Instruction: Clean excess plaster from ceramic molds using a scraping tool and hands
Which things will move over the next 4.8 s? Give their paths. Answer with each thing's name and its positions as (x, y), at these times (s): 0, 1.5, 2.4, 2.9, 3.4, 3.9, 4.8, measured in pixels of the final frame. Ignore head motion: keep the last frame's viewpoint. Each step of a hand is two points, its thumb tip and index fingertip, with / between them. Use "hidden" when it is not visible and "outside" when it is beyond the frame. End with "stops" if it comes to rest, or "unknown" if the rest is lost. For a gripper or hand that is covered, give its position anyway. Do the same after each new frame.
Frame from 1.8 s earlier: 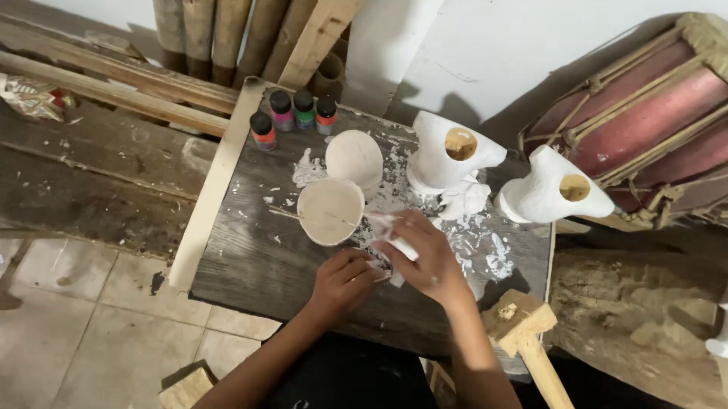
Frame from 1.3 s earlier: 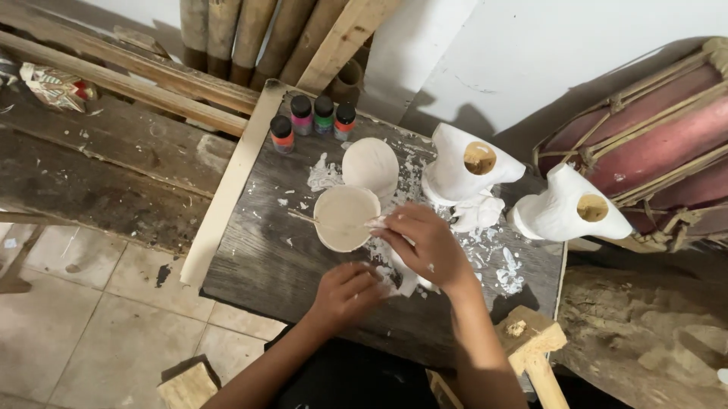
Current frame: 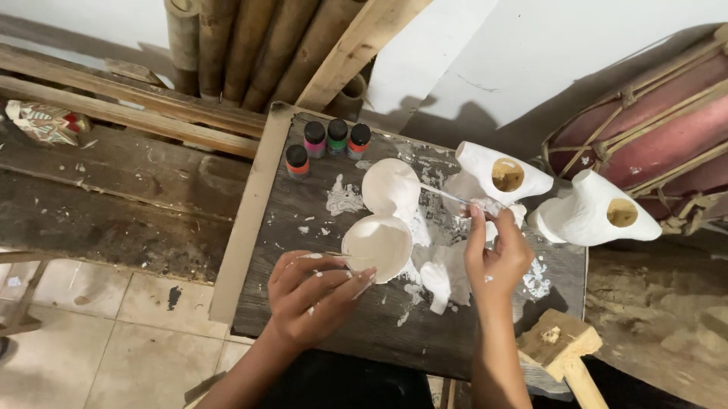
thin white-coated brush: (450, 197) (447, 222) (445, 206) stops
left hand: (353, 274)/(370, 275) (352, 269)/(360, 263) (351, 262)/(352, 258) (351, 261)/(348, 255) (352, 258)/(351, 254) (349, 259)/(350, 255) (358, 262)/(357, 258)
right hand: (478, 210)/(485, 237) (486, 248)/(483, 276) (471, 222)/(464, 219) (482, 230)/(474, 235) (486, 232)/(483, 223) (487, 228)/(485, 220) (482, 238)/(483, 229)

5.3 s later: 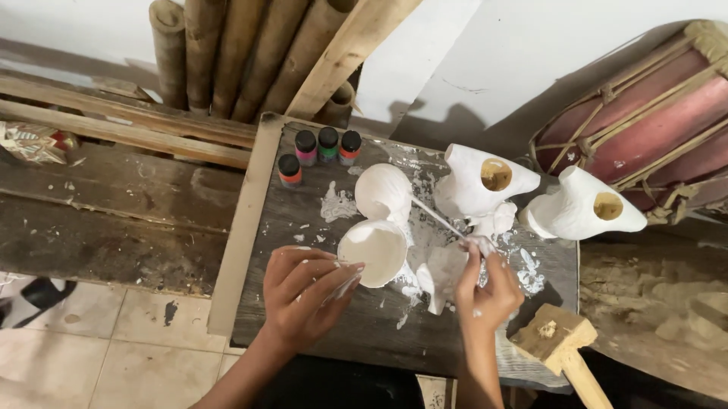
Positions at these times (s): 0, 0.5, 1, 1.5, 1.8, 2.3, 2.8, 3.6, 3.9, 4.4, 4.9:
thin white-coated brush: (441, 220) (444, 229) (440, 224) (429, 206) (434, 221) (430, 223) (431, 220) (416, 207) (432, 220) (416, 220) (421, 221)
left hand: (355, 271)/(357, 267) (354, 269)/(363, 263) (360, 277)/(368, 268) (364, 288)/(371, 283) (369, 287)/(379, 282) (376, 290)/(377, 282) (382, 292)/(383, 286) (378, 288)/(386, 285) (371, 285)/(380, 282) (368, 278)/(376, 277) (359, 277)/(367, 278)
right hand: (474, 248)/(471, 241) (480, 257)/(480, 250) (474, 248)/(472, 242) (462, 229)/(461, 225) (472, 249)/(469, 241) (474, 253)/(464, 247) (470, 250)/(464, 245) (453, 232)/(448, 225) (477, 249)/(471, 241) (459, 244)/(451, 239) (454, 242)/(444, 236)

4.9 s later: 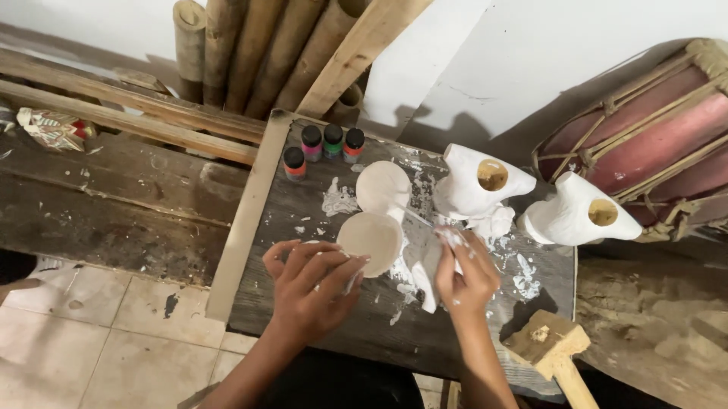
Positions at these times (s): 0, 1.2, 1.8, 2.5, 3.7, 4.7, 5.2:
thin white-coated brush: (421, 219) (422, 218) (425, 271) (386, 245) stops
left hand: (356, 263)/(364, 263) (344, 262)/(355, 255) (344, 264)/(356, 258) (409, 357)/(426, 352) (420, 315)/(398, 284) (416, 309)/(397, 288) (416, 304)/(396, 291)
right hand: (452, 239)/(442, 232) (450, 243)/(446, 233) (461, 303)/(463, 293) (513, 314)/(504, 308) (482, 251)/(470, 238) stops

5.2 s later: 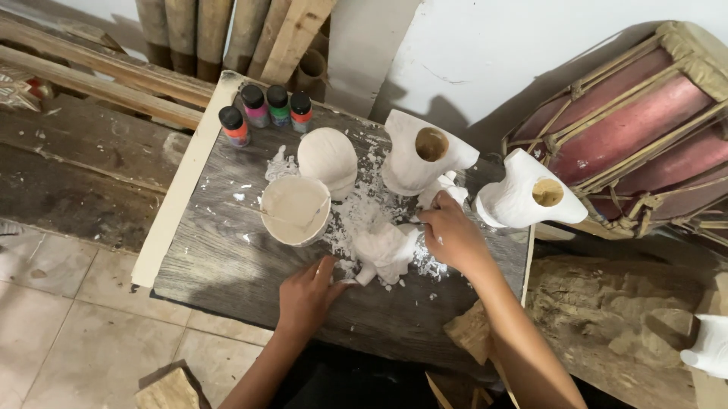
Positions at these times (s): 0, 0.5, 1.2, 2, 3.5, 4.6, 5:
small white carved head with neck peg: (384, 250) (384, 250) (384, 250) (382, 251) (470, 262) stops
left hand: (354, 282)/(334, 266) (348, 282)/(333, 262) (346, 279)/(335, 261) (351, 277)/(345, 274) (429, 261)/(418, 268) (413, 264)/(412, 258) (384, 280)/(384, 273)
right hand: (428, 227)/(417, 223) (447, 245)/(438, 230) (443, 251)/(431, 233) (437, 246)/(433, 225) (521, 283)/(517, 267) (533, 290)/(525, 272) (474, 301)/(470, 275)

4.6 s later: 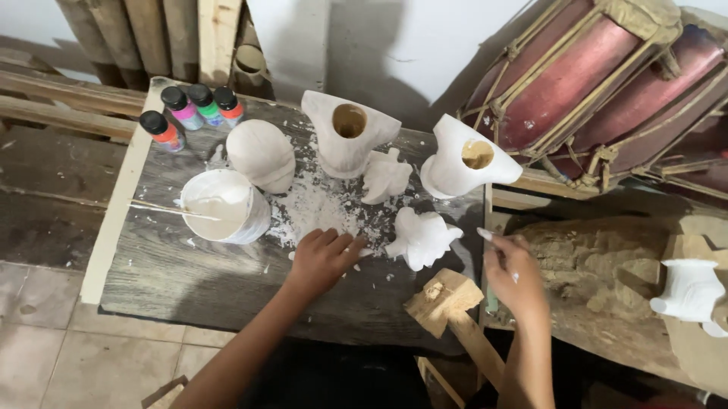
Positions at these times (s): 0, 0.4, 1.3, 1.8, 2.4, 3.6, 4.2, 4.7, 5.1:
thin white-coated brush: (247, 207) (247, 207) (247, 207) (247, 207) (247, 207) (224, 184) (285, 195) (392, 188) (384, 186)
small white carved head with neck peg: (423, 237) (420, 236) (402, 227) stops
left hand: (362, 245)/(361, 239) (331, 265)/(330, 257) (336, 250)/(332, 250) (340, 234)/(344, 234) (331, 258)/(327, 256) (298, 274)/(293, 268) (294, 265)/(300, 262) (285, 271)/(295, 267) (283, 267)/(291, 262)
right hand: (489, 256)/(482, 239) (423, 274)/(417, 248) (397, 209)/(402, 193) (362, 227)/(370, 204) (316, 230)/(308, 229) (224, 193)/(229, 189) (329, 190)/(323, 189) (435, 206)/(429, 198) (420, 200)/(413, 200)

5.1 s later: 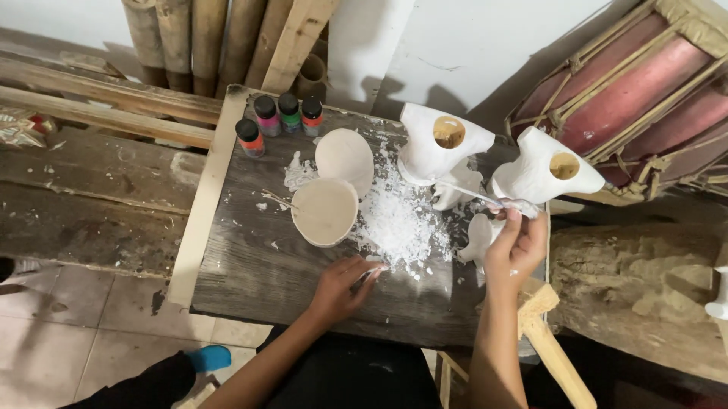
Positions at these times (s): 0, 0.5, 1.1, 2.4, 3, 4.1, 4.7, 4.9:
thin white-coated brush: (478, 197) (468, 203) (471, 194) (441, 218) (440, 224) (351, 197) (459, 202) (488, 191)
left hand: (379, 271)/(387, 266) (376, 274)/(382, 267) (379, 275)/(385, 268) (388, 280)/(390, 277) (372, 255)/(391, 245) (376, 262)/(367, 270) (380, 258)/(390, 254) (377, 257)/(387, 250)
right hand: (519, 211)/(511, 211) (500, 223)/(496, 218) (511, 224)/(506, 216) (482, 237)/(474, 229) (487, 260)/(490, 240) (348, 207)/(340, 201) (506, 218)/(502, 214) (545, 215)/(534, 215)

